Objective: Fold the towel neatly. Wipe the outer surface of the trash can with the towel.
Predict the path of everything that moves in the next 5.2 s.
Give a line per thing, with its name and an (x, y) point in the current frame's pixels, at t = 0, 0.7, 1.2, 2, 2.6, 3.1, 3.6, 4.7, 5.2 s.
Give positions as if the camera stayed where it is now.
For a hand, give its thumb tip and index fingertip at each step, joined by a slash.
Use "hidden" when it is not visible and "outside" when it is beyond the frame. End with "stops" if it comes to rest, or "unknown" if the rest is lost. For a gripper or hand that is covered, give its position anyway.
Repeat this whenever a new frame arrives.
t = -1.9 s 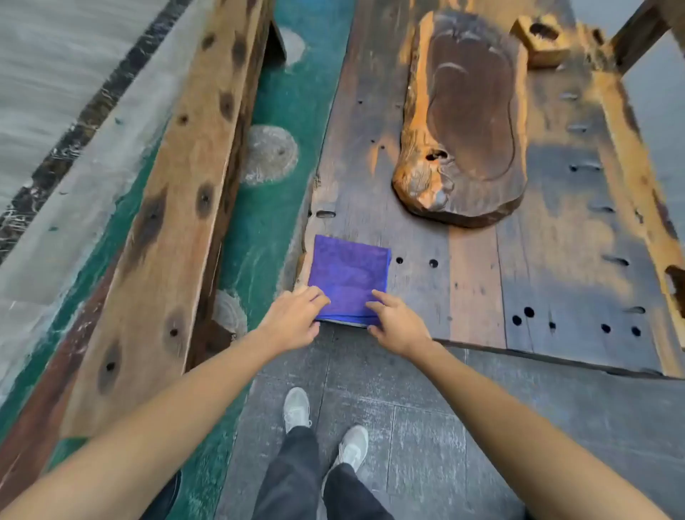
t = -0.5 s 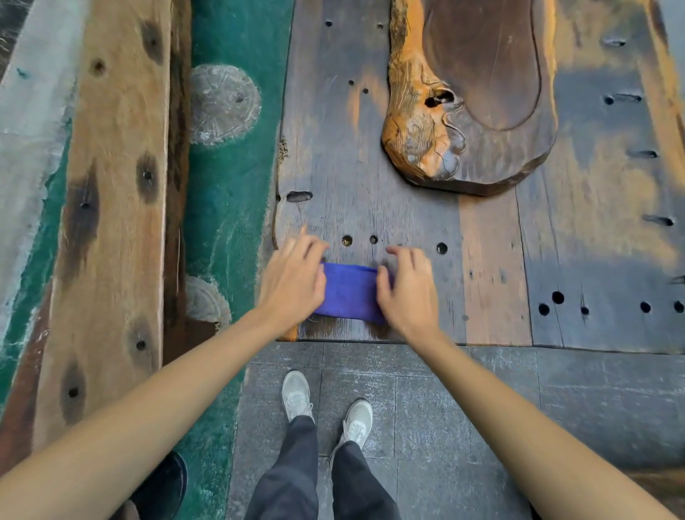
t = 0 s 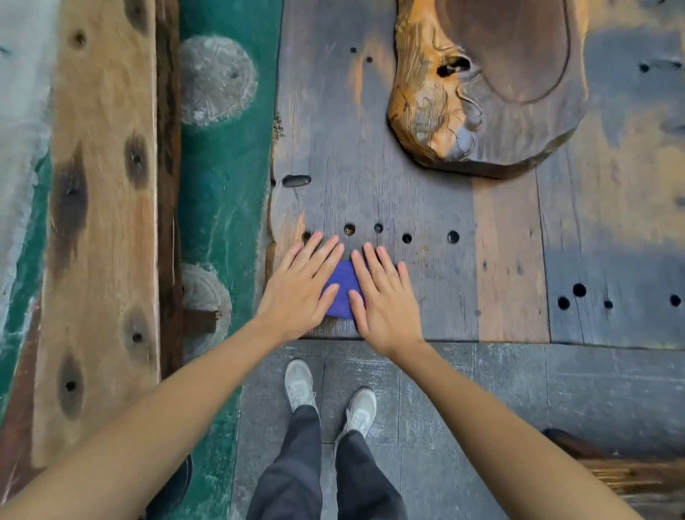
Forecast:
purple towel: (341, 289) (347, 294) (306, 283) (317, 267) (309, 294) (265, 335) (132, 505) (138, 484) (120, 476)
black trash can: (171, 488) (171, 488) (171, 488) (171, 488) (171, 488) (171, 488) (171, 488) (171, 488) (139, 486)
left hand: (335, 283)/(335, 246) (332, 299)/(321, 261) (266, 289)/(275, 279) (312, 276)/(305, 243) (290, 306)/(273, 289) (245, 370)/(235, 350) outside/(124, 511) (145, 507)/(125, 508) outside/(144, 508)
right hand: (354, 289)/(359, 254) (368, 298)/(388, 304) (295, 294)/(312, 254) (324, 264)/(331, 230) (314, 303)/(352, 265) (261, 343)/(260, 316) outside/(121, 502) (134, 493)/(123, 486) (123, 477)/(108, 487)

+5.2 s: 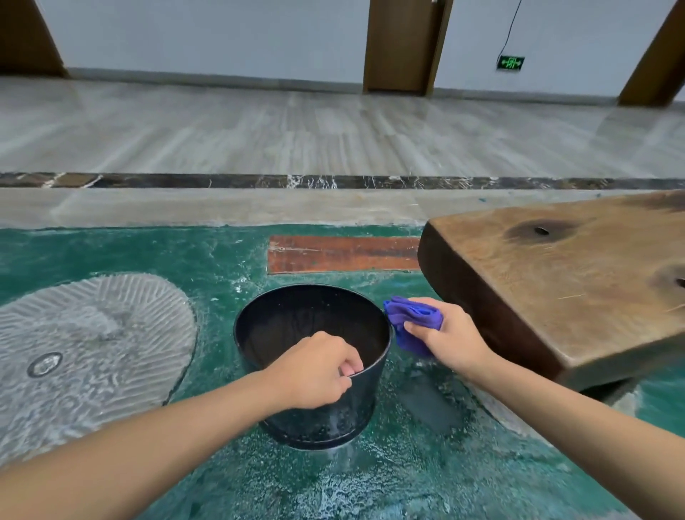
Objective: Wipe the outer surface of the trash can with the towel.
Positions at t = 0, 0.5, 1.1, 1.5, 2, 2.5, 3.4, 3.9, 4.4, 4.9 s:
purple towel: (413, 321) (413, 321) (374, 290) (355, 305) (362, 409) (377, 447) (339, 383) (362, 428) (383, 317) (330, 319)
black trash can: (314, 365) (314, 364) (317, 387) (322, 382) (311, 362) (325, 372) (313, 361) (321, 361) (336, 368) (336, 367)
left hand: (346, 376)/(361, 372) (334, 381)/(319, 385) (312, 303)/(313, 314) (314, 287)/(322, 287) (290, 282)/(304, 273) (279, 297)/(304, 295) (274, 292)/(292, 280) (277, 289)/(289, 279) (264, 307)/(285, 294) (281, 297)/(300, 282)
right hand: (407, 327)/(399, 307) (413, 321)/(405, 316) (376, 301)/(359, 277) (364, 327)/(346, 286) (393, 460)/(349, 411) (396, 490)/(360, 450) (358, 416)/(326, 376) (395, 503)/(352, 455) (382, 326)/(371, 302) (338, 340)/(317, 315)

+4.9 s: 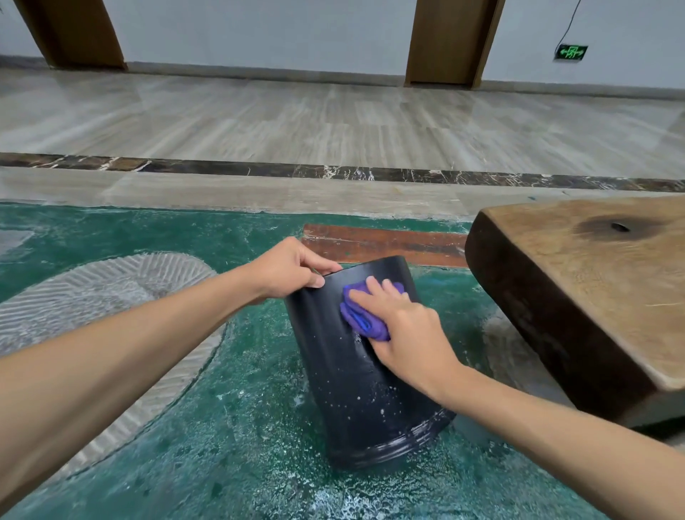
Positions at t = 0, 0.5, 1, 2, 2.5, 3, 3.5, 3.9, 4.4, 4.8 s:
purple towel: (367, 310) (404, 441) (408, 270) (440, 322) (467, 327) (446, 284) (358, 332) (390, 458) (428, 299) (440, 272)
black trash can: (366, 362) (365, 356) (387, 366) (396, 383) (399, 388) (339, 382) (340, 365) (345, 363) (360, 374) (369, 363)
left hand: (315, 283)/(336, 268) (310, 284)/(332, 272) (353, 278)/(375, 265) (388, 290)/(407, 282) (366, 295)/(370, 302) (334, 274)/(340, 285) (338, 259)/(352, 262) (359, 261)/(372, 261) (338, 271)/(365, 261) (340, 263)/(361, 249)
right hand: (374, 333)/(353, 303) (431, 501)/(384, 455) (403, 277)/(392, 250) (429, 316)/(409, 302) (455, 319)/(439, 310) (443, 273)/(435, 261) (374, 361)/(350, 315) (411, 471)/(364, 447) (421, 280)/(422, 285) (442, 264)/(431, 244)

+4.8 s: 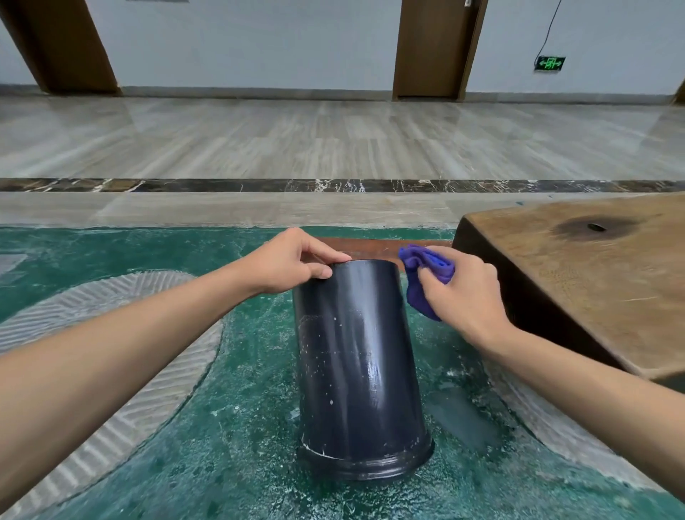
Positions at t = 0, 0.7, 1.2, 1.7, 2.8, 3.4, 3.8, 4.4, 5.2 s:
purple towel: (424, 277) (397, 417) (428, 314) (415, 263) (452, 289) (399, 288) (389, 374) (375, 282) (435, 290)
black trash can: (360, 370) (358, 351) (379, 381) (382, 371) (396, 362) (366, 339) (353, 332) (360, 343) (378, 346)
left hand: (328, 273)/(348, 258) (334, 269)/(351, 251) (359, 288)/(375, 264) (341, 286)/(361, 267) (357, 286)/(374, 274) (372, 286)/(381, 275) (322, 278)/(333, 262) (342, 281)/(365, 264) (346, 279)/(368, 270)
right hand: (425, 269)/(414, 250) (413, 482)/(396, 447) (421, 300)/(401, 296) (414, 273)/(404, 249) (450, 289)/(438, 266) (399, 300)/(393, 283) (391, 386)/(381, 360) (384, 304)/(367, 269) (443, 283)/(425, 267)

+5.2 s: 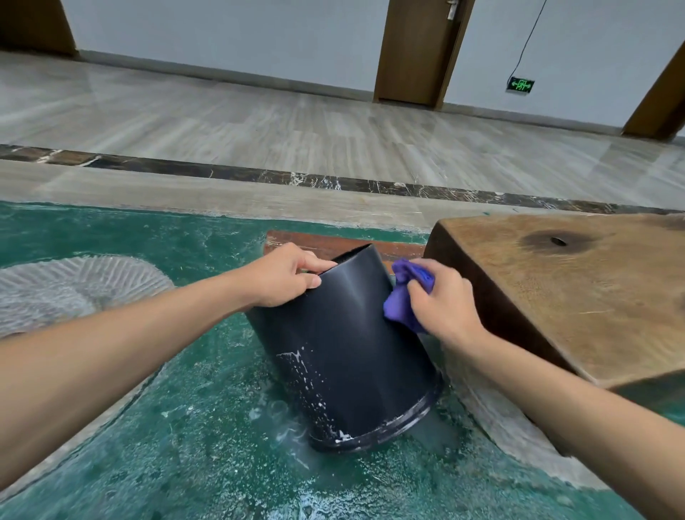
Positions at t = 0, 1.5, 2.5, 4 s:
purple towel: (407, 294) (433, 334) (370, 312) (352, 291)
black trash can: (346, 348) (372, 378) (303, 376) (308, 369)
left hand: (317, 277)/(341, 269) (312, 307)/(313, 311) (288, 282)/(300, 289) (299, 273)/(315, 271)
right hand: (416, 286)/(398, 269) (426, 310)/(410, 323) (380, 296)/(373, 277) (350, 289)/(347, 266)

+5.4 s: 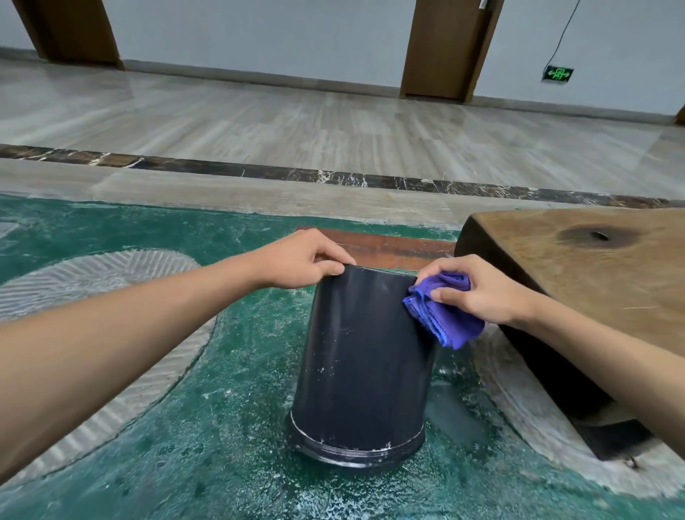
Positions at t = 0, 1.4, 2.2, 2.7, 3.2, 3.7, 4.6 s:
purple towel: (442, 310) (427, 412) (461, 293) (432, 281) (420, 418) (437, 284) (420, 394)
black trash can: (364, 365) (383, 347) (408, 367) (415, 360) (405, 348) (418, 364) (396, 335)
left hand: (340, 269)/(354, 269) (376, 258)/(383, 251) (380, 280)/(395, 270) (385, 274)/(404, 261) (387, 275)/(405, 264) (394, 225)/(419, 264) (382, 264)/(385, 253)
right hand: (435, 295)/(422, 290) (411, 388)/(396, 369) (451, 284)/(457, 275) (425, 280)/(419, 251) (429, 462)/(400, 459) (431, 278)/(425, 251) (439, 429)/(391, 399)

